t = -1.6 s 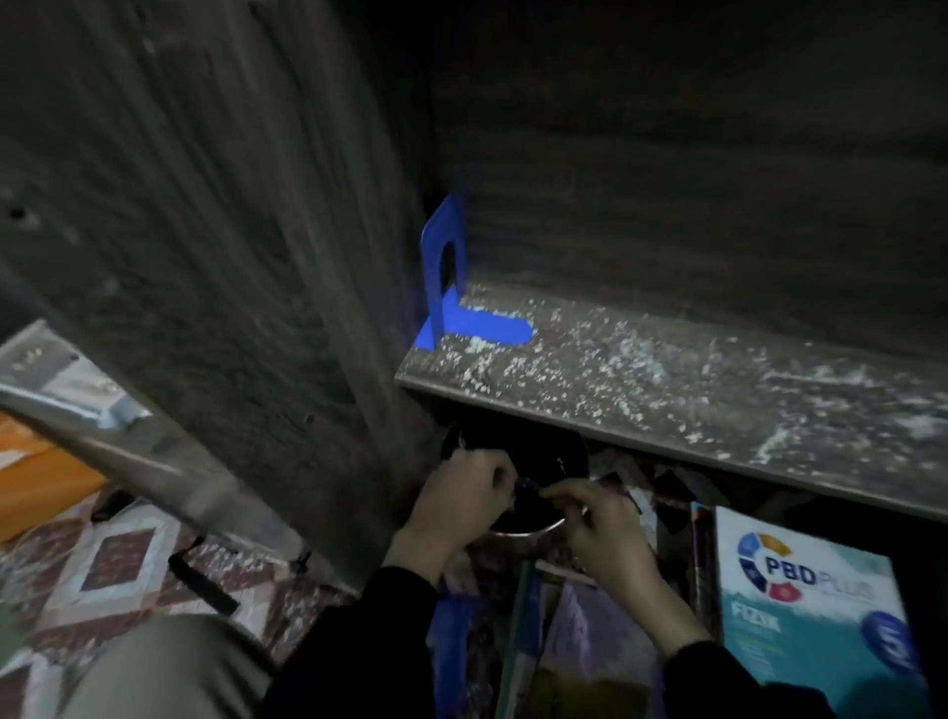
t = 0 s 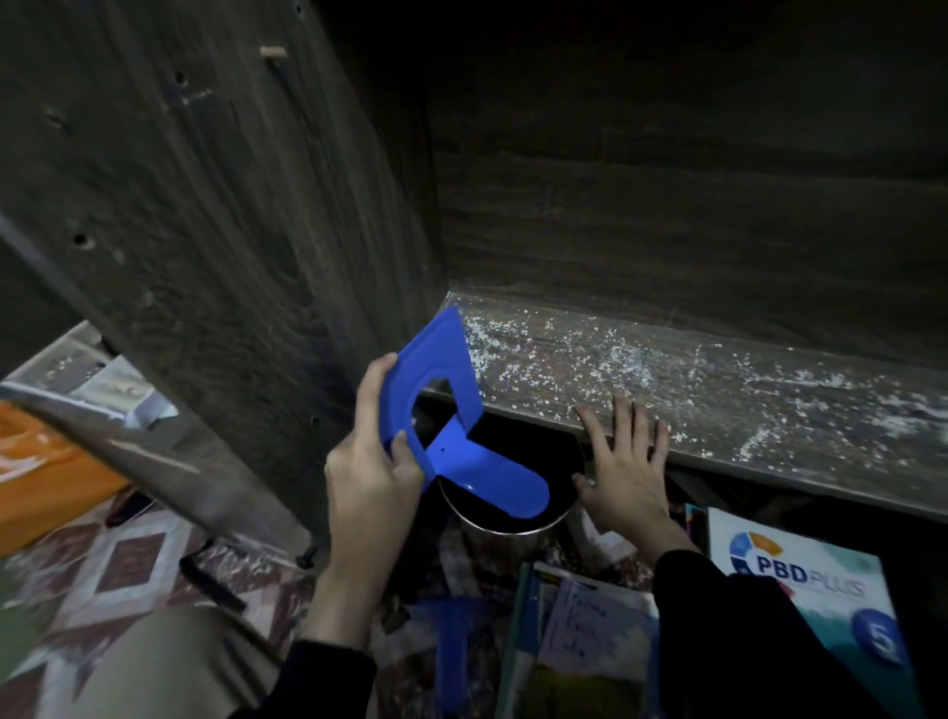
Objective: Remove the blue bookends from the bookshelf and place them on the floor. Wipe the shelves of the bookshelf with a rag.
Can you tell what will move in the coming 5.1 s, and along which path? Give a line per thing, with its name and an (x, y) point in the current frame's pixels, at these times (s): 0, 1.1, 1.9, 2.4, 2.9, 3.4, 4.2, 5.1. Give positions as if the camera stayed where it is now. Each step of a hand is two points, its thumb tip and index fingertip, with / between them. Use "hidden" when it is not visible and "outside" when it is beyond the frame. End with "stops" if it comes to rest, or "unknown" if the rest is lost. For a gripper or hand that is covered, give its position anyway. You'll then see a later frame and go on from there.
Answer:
blue metal bookend: (444, 422) outside (387, 707) (475, 667) stops
light blue rag: hidden hidden hidden hidden outside outside outside (568, 528)
left hand: (397, 440)/(391, 354) outside/(357, 712) outside (488, 617)/(479, 595) (866, 404)/(907, 367) unknown
right hand: (577, 470)/(586, 396) (426, 678)/(429, 678) (420, 697)/(415, 644) (499, 623)/(475, 613) (921, 424)/(902, 391) outside unknown

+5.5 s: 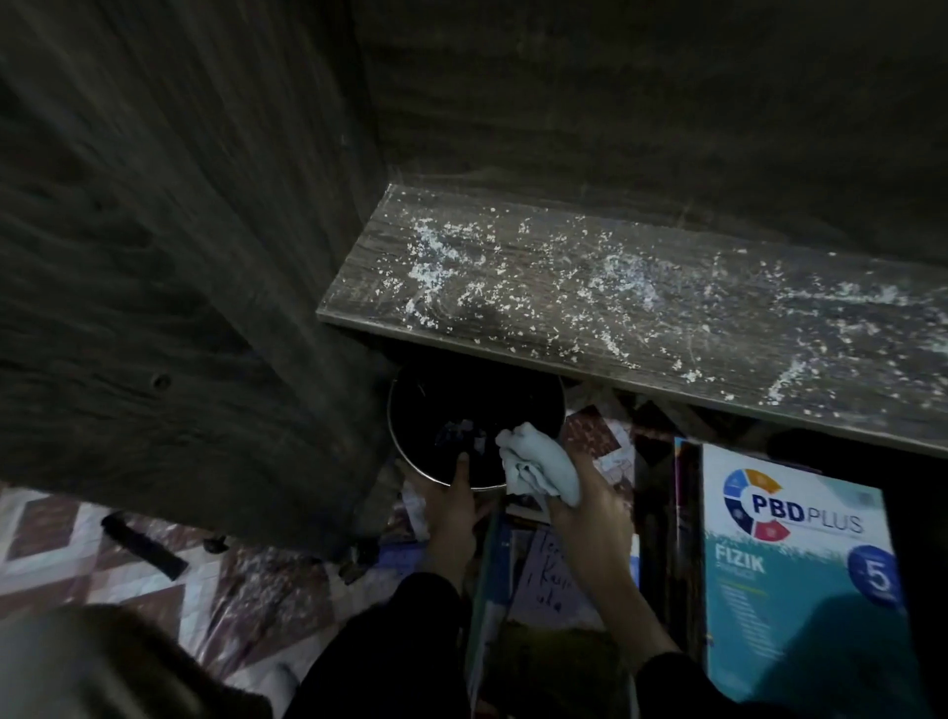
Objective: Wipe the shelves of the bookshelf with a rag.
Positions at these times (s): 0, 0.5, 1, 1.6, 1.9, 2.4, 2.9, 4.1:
light blue rag: (536, 464) (539, 459) (530, 441) (688, 328) (687, 320) (677, 318) (747, 277) (516, 199)
round metal waste bin: (476, 427) (472, 431) (422, 451) (525, 480) (601, 496) (650, 507) (640, 497) (425, 433)
left hand: (470, 451)/(428, 456) (449, 486)/(385, 446) (381, 479)/(318, 417) (418, 480)/(394, 382) (501, 489)/(479, 388) (541, 482)/(539, 376) (528, 479)/(528, 376) (351, 470)/(292, 399)
right hand: (549, 493)/(552, 446) (545, 489)/(553, 421) (541, 474)/(545, 398) (731, 380)/(716, 281) (685, 372)/(694, 301) (681, 361)/(678, 305) (749, 298)/(774, 241) (506, 210)/(519, 158)

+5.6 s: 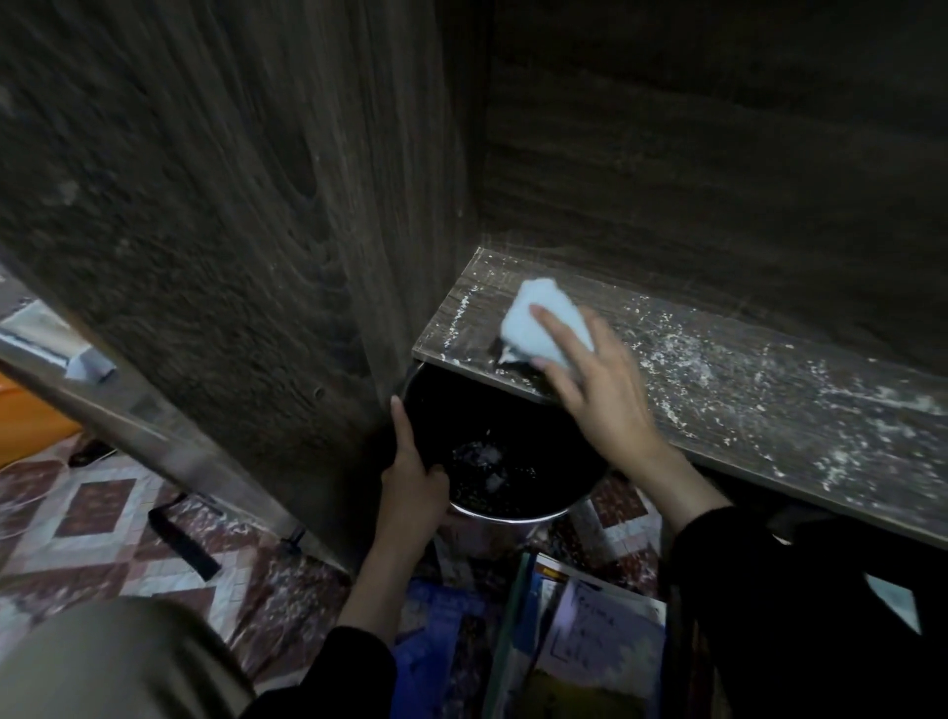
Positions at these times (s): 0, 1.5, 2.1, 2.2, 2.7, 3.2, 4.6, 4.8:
light blue rag: (542, 325) (485, 372) (495, 271) (491, 271) (459, 330) (541, 326) (762, 354) (747, 390)
round metal waste bin: (505, 451) (512, 452) (500, 446) (498, 448) (500, 452) (504, 450) (512, 457) (524, 462)
right hand: (538, 352)/(537, 306) (499, 410)/(476, 365) (474, 291)/(481, 247) (468, 291)/(476, 250) (448, 363)/(433, 318) (542, 352)/(530, 315) (754, 389)/(775, 334) (714, 422)/(741, 371)

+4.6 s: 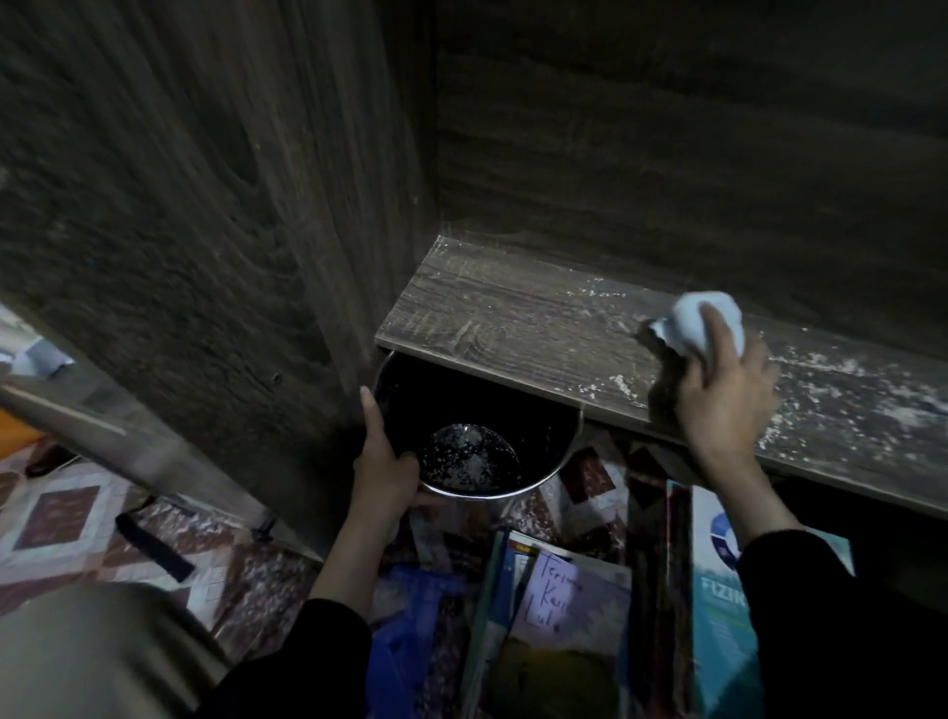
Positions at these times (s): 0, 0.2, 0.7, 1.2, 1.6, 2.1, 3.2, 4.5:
light blue rag: (702, 326) (691, 361) (518, 359) (560, 343) outside outside (757, 337) (500, 373)
round metal waste bin: (477, 436) (488, 440) (496, 438) (512, 445) (501, 449) (500, 449) (503, 449) (519, 455)
left hand: (404, 459)/(361, 381) (413, 461)/(372, 384) (431, 456)/(391, 377) (457, 450)/(412, 369) (443, 455)/(410, 381) (455, 454)/(424, 384) (448, 452)/(412, 380) (458, 451)/(416, 379)
right hand: (697, 359)/(713, 307) (663, 392)/(685, 344) (501, 411)/(498, 360) (566, 341)/(561, 304) outside outside (728, 348)/(750, 314) (524, 404)/(486, 380)

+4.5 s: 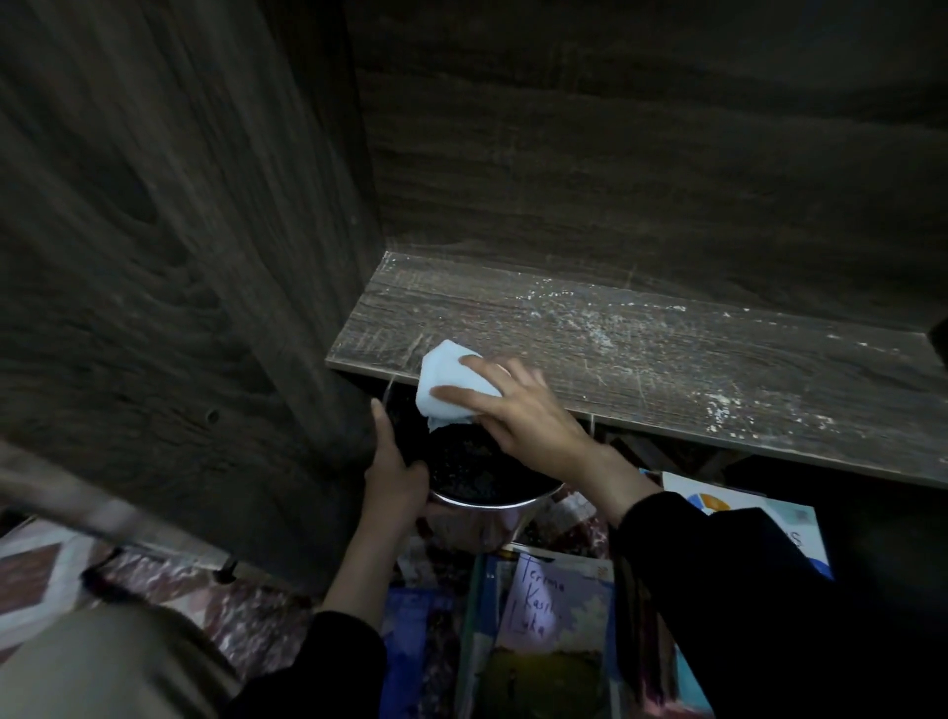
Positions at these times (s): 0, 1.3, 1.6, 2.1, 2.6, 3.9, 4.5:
light blue rag: (453, 384) (867, 395) (779, 385) (611, 360) (476, 364) (887, 350) (851, 335)
round metal waste bin: (481, 463) (464, 460) (466, 460) (466, 458) (479, 459) (462, 461) (462, 463)
right hand: (478, 412)/(440, 392) (831, 414)/(866, 381) (733, 407)/(765, 377) (561, 390)/(590, 355) (480, 405)/(465, 362) (861, 346)/(891, 319) (795, 339)/(836, 321)

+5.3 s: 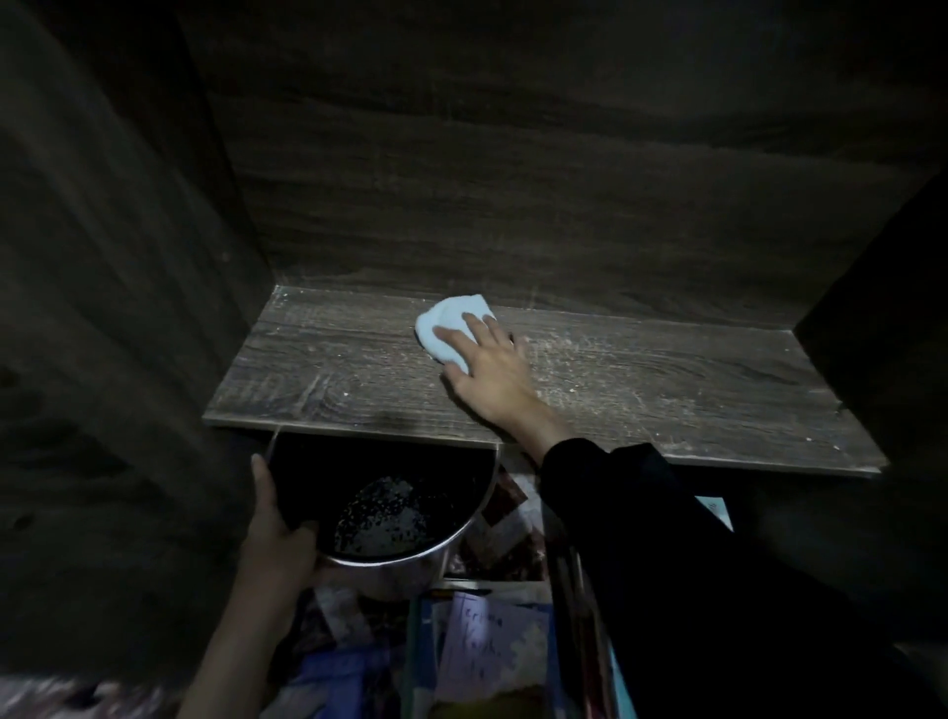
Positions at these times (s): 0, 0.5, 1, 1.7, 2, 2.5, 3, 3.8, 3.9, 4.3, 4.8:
light blue rag: (455, 329) (375, 417) (511, 313) (297, 369) (307, 417) (282, 301) (279, 401) (339, 395) (320, 430) (617, 334) (433, 393)
round metal waste bin: (382, 504) hidden hidden (355, 501) (358, 498) (354, 498) (359, 495) (355, 496) (360, 494) (357, 499) (355, 505)
right hand: (447, 359)/(438, 323) (407, 456)/(366, 435) (483, 340)/(508, 300) (315, 400)/(286, 365) (337, 429)/(297, 400) (296, 327)/(284, 273) (334, 417)/(261, 388) (360, 434)/(335, 395) (354, 459)/(314, 433) (621, 366)/(623, 328) (414, 429)/(414, 380)

